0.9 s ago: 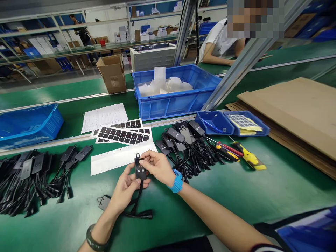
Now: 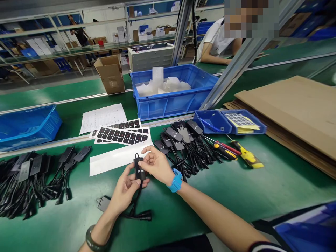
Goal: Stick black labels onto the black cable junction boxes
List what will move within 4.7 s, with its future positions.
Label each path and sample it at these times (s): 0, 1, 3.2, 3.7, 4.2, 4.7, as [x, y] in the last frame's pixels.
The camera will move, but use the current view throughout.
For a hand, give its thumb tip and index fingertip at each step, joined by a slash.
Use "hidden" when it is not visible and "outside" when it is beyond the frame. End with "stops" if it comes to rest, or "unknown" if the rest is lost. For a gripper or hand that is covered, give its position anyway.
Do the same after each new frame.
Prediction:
black cable junction box: [140, 169] [132, 165] hidden hidden hidden hidden
bunch of black junction boxes: hidden hidden [173, 147] [173, 160] [174, 167] [173, 187]
left hand: [142, 177]/[138, 164] [134, 168]/[132, 165] [117, 164]/[125, 156] [162, 162]/[160, 154] [166, 175]/[163, 164] [162, 200]/[164, 196]
right hand: [139, 164]/[142, 155] [135, 171]/[128, 158] [169, 160]/[163, 143] [185, 174]/[182, 157] [198, 163]/[190, 162] [192, 185]/[187, 187]

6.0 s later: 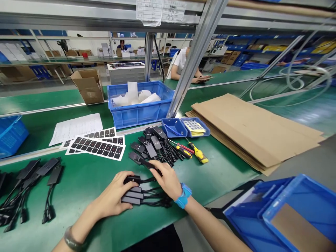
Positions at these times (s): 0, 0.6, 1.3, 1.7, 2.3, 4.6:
bunch of black junction boxes: [135, 191] [135, 191] [132, 187] [132, 189] [133, 184] [296, 215]
left hand: [129, 204]/[139, 187] [133, 206]/[139, 174] [129, 203]/[134, 175] [130, 204]/[126, 169] [128, 198]/[130, 167] [140, 153]/[141, 144]
right hand: [152, 168]/[147, 166] [150, 161]/[148, 151] [133, 168]/[131, 161] [127, 208]/[131, 165] [129, 203]/[132, 163] unknown

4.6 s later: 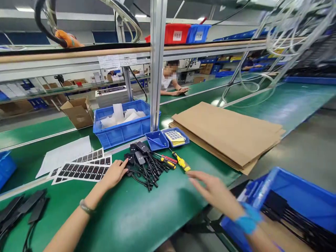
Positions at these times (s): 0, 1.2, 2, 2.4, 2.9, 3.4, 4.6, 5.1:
bunch of black junction boxes: [132, 161] [129, 200] [127, 201] [126, 202] [128, 201] [127, 197] [275, 237] hidden
left hand: [128, 170]/[129, 161] [127, 210]/[128, 193] [128, 217]/[129, 183] [129, 220]/[128, 184] [129, 219]/[128, 183] [123, 216]/[119, 182] unknown

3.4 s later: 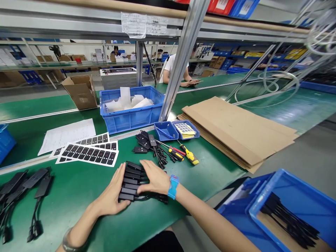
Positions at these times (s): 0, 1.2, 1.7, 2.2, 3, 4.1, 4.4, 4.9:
bunch of black junction boxes: [132, 182] [262, 225] hidden hidden [267, 214] stops
bunch of black junction boxes: [144, 143] [144, 143] [144, 143] [147, 141] [141, 166] [137, 183] stops
right hand: [133, 196]/[135, 165] [261, 241]/[262, 203] unknown

